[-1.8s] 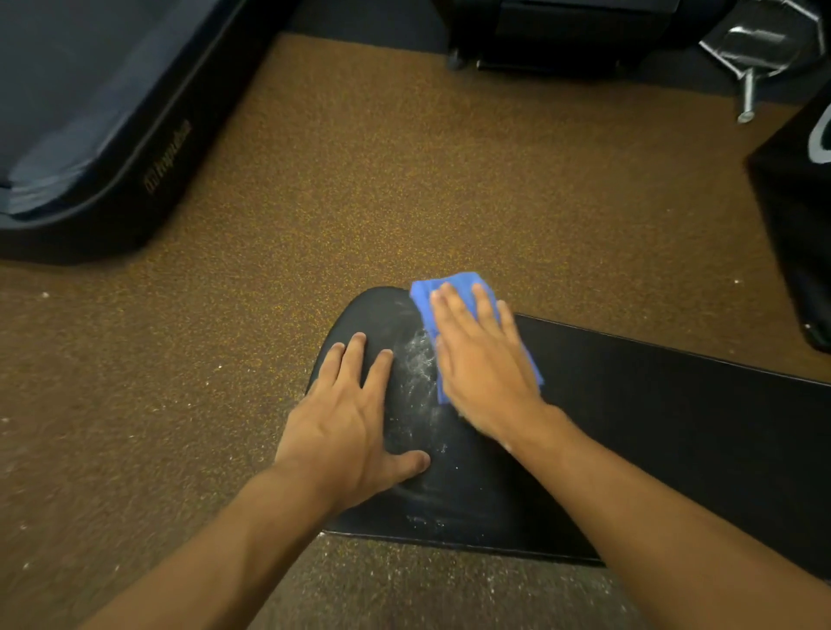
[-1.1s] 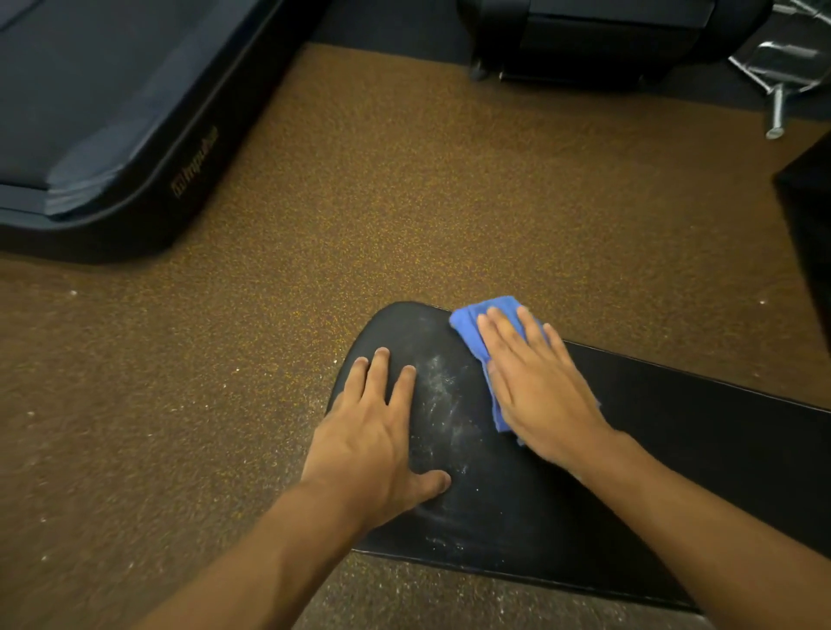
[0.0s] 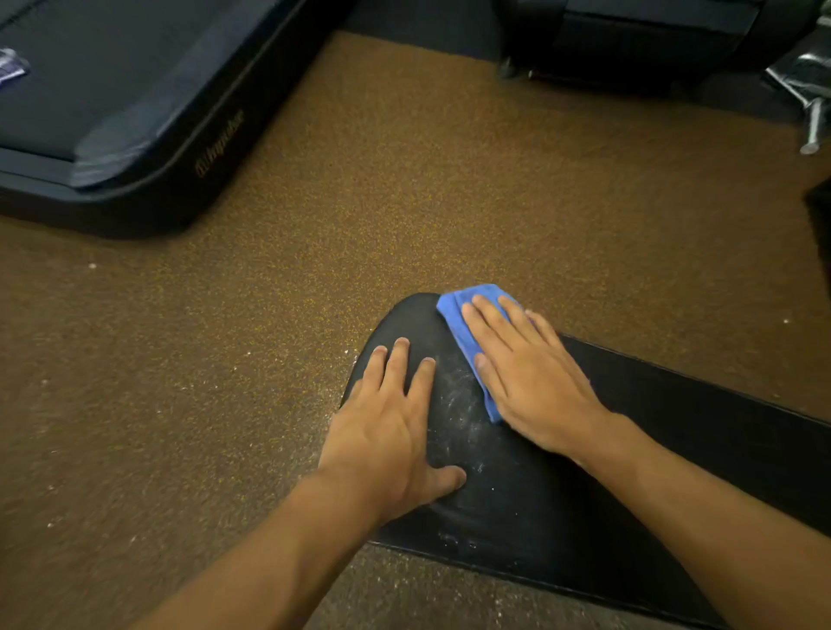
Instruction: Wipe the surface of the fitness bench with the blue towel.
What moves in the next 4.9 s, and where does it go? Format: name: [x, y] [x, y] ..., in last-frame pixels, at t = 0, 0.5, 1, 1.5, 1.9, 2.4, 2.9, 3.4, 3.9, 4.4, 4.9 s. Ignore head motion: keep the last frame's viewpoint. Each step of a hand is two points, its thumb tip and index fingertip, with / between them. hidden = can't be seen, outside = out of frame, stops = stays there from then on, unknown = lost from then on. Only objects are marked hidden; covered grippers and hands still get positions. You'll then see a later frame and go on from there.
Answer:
blue towel: [501, 349] [481, 355] [490, 368] [504, 380] [497, 399] [508, 410] [486, 407] [472, 367] [468, 360] [455, 373] [448, 387]
left hand: [472, 462]/[431, 341] [471, 459]/[409, 342] [460, 434]/[412, 340] [443, 493]/[413, 373] [439, 512]/[420, 390] [432, 526]/[376, 387] [428, 519]/[364, 379] [428, 519]/[364, 375] [427, 528]/[361, 373] [397, 421]/[369, 371] [384, 319]/[380, 343]
right hand: [486, 355]/[475, 311] [473, 374]/[452, 330] [473, 390]/[456, 341] [487, 398]/[473, 345] [482, 424]/[463, 370] [493, 434]/[472, 380] [480, 425]/[453, 375] [463, 383]/[445, 335] [451, 371]/[438, 325] [427, 388]/[419, 337] [417, 408]/[401, 357]

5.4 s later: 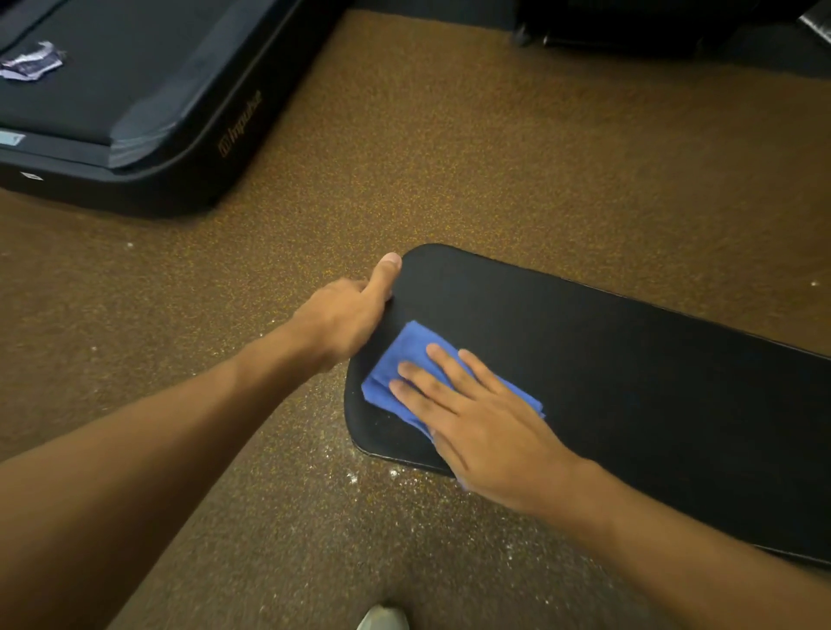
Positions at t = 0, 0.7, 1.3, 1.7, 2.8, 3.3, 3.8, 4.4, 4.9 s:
blue towel: [448, 399] [447, 394] [427, 424] [420, 404] [433, 425] [441, 394] [469, 408] [504, 453] [500, 456]
left hand: [396, 253]/[392, 309] [428, 311]/[420, 262] [451, 315]/[430, 256] stops
right hand: [435, 424]/[403, 376] [431, 416]/[403, 367] [420, 461]/[384, 410] [411, 434]/[375, 387] [426, 450]/[386, 407] [426, 413]/[398, 364] [456, 439]/[423, 388] [499, 482]/[458, 431] [494, 485]/[456, 434]

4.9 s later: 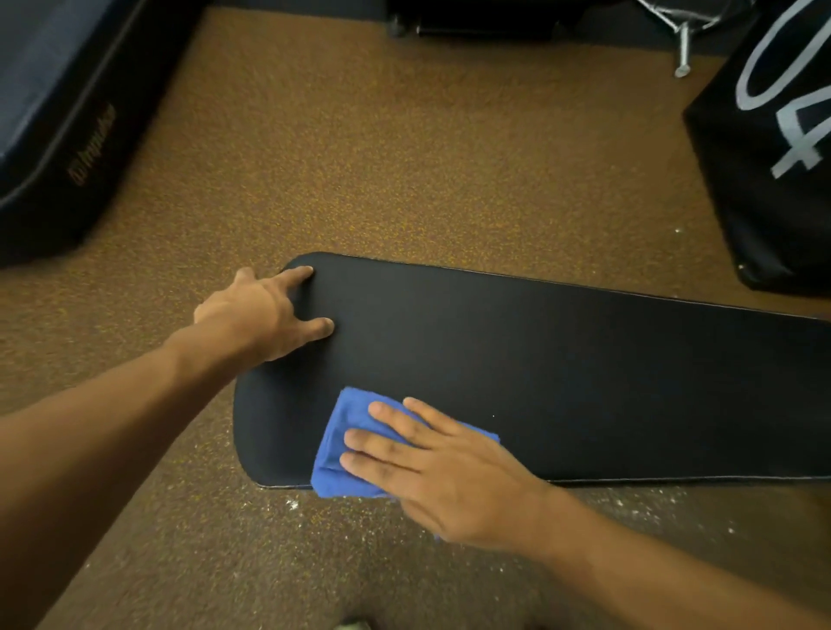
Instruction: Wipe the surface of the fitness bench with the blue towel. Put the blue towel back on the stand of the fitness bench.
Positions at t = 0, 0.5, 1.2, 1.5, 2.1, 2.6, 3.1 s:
blue towel: [401, 456] [443, 421] [421, 404] [439, 408] [522, 364] hidden outside
left hand: [339, 321]/[307, 263] [340, 321]/[307, 263] [379, 339]/[375, 312] [415, 362]/[409, 314] [481, 319]/[480, 303] unknown
right hand: [399, 487]/[354, 445] [438, 447]/[403, 402] [435, 429]/[417, 398] [502, 410]/[518, 375] [597, 397]/[594, 375] unknown

